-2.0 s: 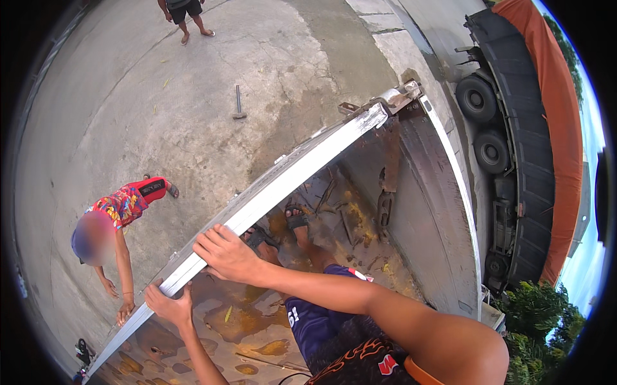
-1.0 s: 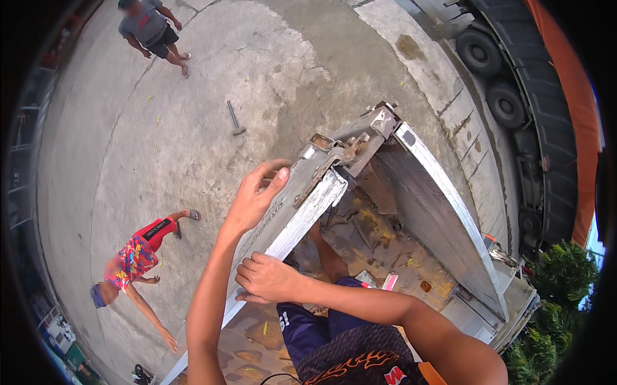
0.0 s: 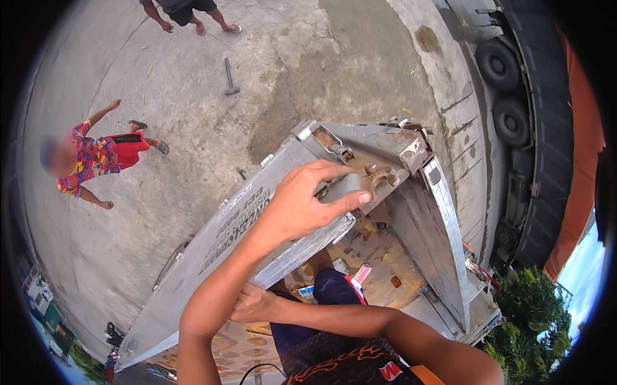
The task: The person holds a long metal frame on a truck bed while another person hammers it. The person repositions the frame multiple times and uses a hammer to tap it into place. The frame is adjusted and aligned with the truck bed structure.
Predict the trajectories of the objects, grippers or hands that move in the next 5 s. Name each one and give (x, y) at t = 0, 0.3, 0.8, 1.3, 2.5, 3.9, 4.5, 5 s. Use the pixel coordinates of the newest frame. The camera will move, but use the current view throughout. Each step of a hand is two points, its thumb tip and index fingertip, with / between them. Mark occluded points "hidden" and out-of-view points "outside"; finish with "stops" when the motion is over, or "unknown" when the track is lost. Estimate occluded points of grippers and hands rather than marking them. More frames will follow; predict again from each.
long silver aluminum drop-side panel with latch hook: (220, 252) (218, 251) (218, 251) (216, 261) (224, 263) (238, 259) stops
left hand: (367, 203)/(346, 175) (360, 207)/(345, 173) (360, 197)/(337, 172) (354, 187)/(335, 166) (242, 186)/(232, 167) (241, 226)/(231, 203) stops

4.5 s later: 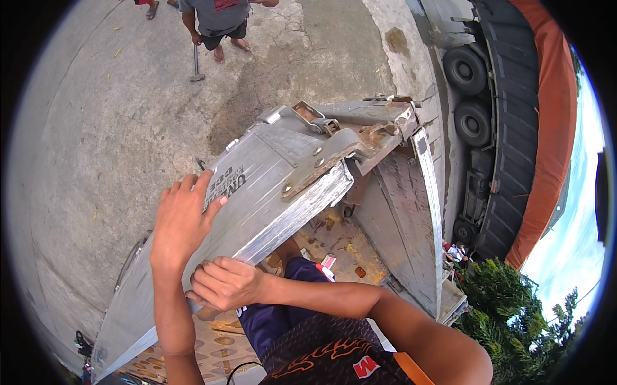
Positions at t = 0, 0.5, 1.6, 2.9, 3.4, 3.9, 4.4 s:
long silver aluminum drop-side panel with latch hook: (214, 236) (215, 237) (212, 240) (225, 242) (239, 239) (242, 243) (241, 247)
left hand: (220, 200)/(207, 174) (222, 200)/(208, 175) (220, 202)/(207, 177) (327, 130)/(308, 141) (337, 130)/(334, 136) (332, 132)/(310, 142) (327, 132)/(321, 144)
right hand: (193, 286)/(208, 279) (194, 287)/(207, 278) (193, 288)/(205, 282) (190, 288)/(198, 283) (188, 293)/(190, 285) (189, 288)/(192, 283) (184, 292)/(180, 283)

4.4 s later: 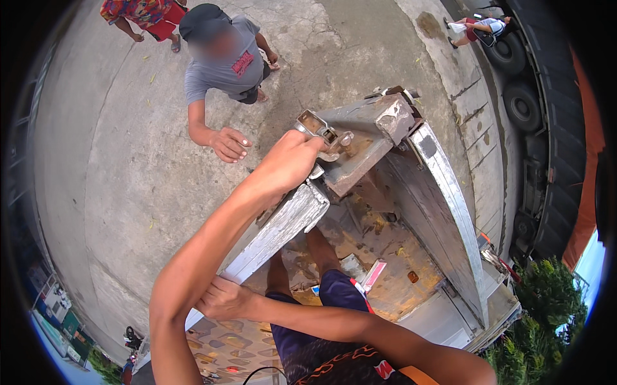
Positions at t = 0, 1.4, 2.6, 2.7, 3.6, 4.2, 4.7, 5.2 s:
long silver aluminum drop-side panel with latch hook: (241, 262) (220, 217) (203, 221) (206, 229) (197, 265) (223, 253) (199, 282) (197, 281)
left hand: (319, 143)/(323, 155) (226, 250)/(245, 235) (277, 160)/(286, 165) (328, 156)/(335, 164) (312, 235)/(278, 171) (322, 201)/(294, 155) (325, 179)/(299, 150) (326, 176)/(300, 150)
right hand: (200, 297)/(197, 288) (216, 323)/(210, 307) (213, 316)/(207, 304) (213, 317)/(206, 305) (209, 300)/(199, 287) (209, 273)/(202, 256) (207, 260)/(205, 244) (206, 257)/(204, 245)

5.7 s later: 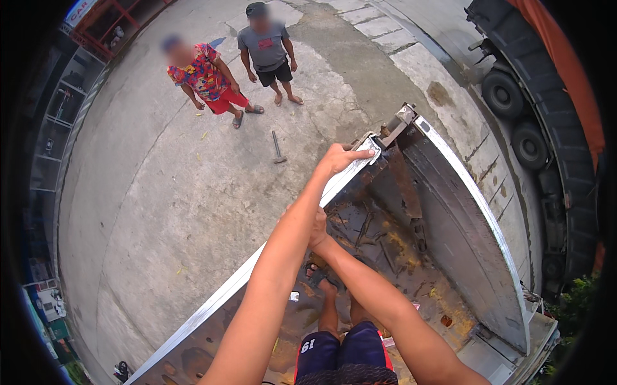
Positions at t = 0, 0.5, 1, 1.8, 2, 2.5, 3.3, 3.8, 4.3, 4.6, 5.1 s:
long silver aluminum drop-side panel with latch hook: (265, 250) (267, 247) (254, 260) (268, 258) (280, 248) (261, 229) (265, 227) (271, 216) (280, 206) (284, 204) (281, 213)
left hand: (371, 154)/(355, 154) (371, 154)/(356, 152) (369, 154)/(354, 153) (326, 214)/(321, 189) (329, 212)/(325, 184) (332, 217)/(333, 172) (337, 219)/(331, 187) (341, 218)/(334, 188) (338, 221)/(334, 184) (336, 220)/(332, 185) (330, 214)/(325, 186)
right hand: (283, 221)/(281, 214) (284, 222)/(283, 214) (280, 228)/(280, 212) (283, 256)/(279, 244) (367, 239)/(362, 226) (451, 185)/(455, 180) (454, 193)/(455, 183) (461, 195)/(463, 182) (462, 197)/(465, 183) (458, 194)/(462, 183) (450, 187)/(454, 178)

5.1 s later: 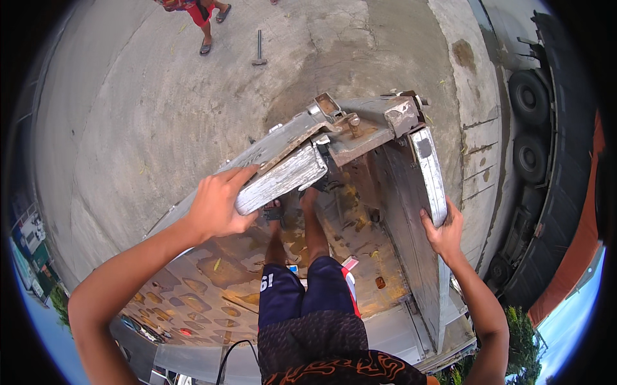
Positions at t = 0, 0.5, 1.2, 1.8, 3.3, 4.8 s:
long silver aluminum drop-side panel with latch hook: (188, 207) (194, 286) (133, 309) (123, 295) (119, 234) (142, 126)
left hand: (250, 209)/(252, 168) (252, 188)/(250, 156) (270, 178)/(248, 158) (278, 157)/(244, 143) (214, 76)/(186, 70) (178, 38)/(162, 28)
right hand: (422, 212)/(434, 199) (420, 197)/(441, 184) (431, 184)/(450, 175) (430, 179)/(447, 183) (433, 192)/(444, 188) (452, 212)/(467, 206)

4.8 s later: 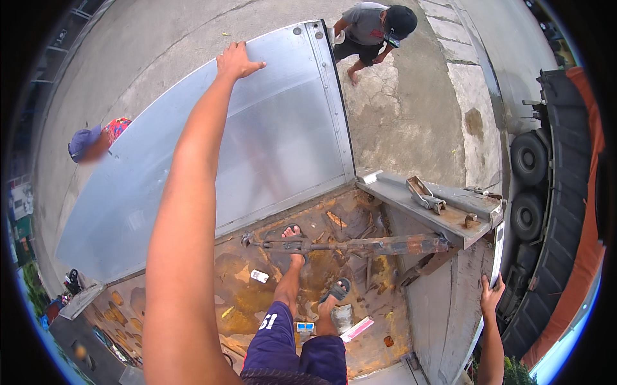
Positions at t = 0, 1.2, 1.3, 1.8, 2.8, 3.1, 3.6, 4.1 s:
long silver aluminum drop-side panel with latch hook: (207, 159) (228, 224) stops
left hand: (263, 69)/(243, 49) (311, 312)/(299, 306) (307, 322)/(294, 315) (313, 327)/(298, 318) (310, 330)/(298, 320) (311, 330)/(300, 321) (317, 297)/(308, 291) (389, 199)/(385, 192)
right hand: (483, 277)/(493, 271) (478, 264)/(486, 259) (478, 264)/(487, 257) (479, 261)/(487, 255) (483, 262)/(494, 254) (484, 261)/(495, 253) (481, 261)/(491, 253) (478, 264)/(486, 258)

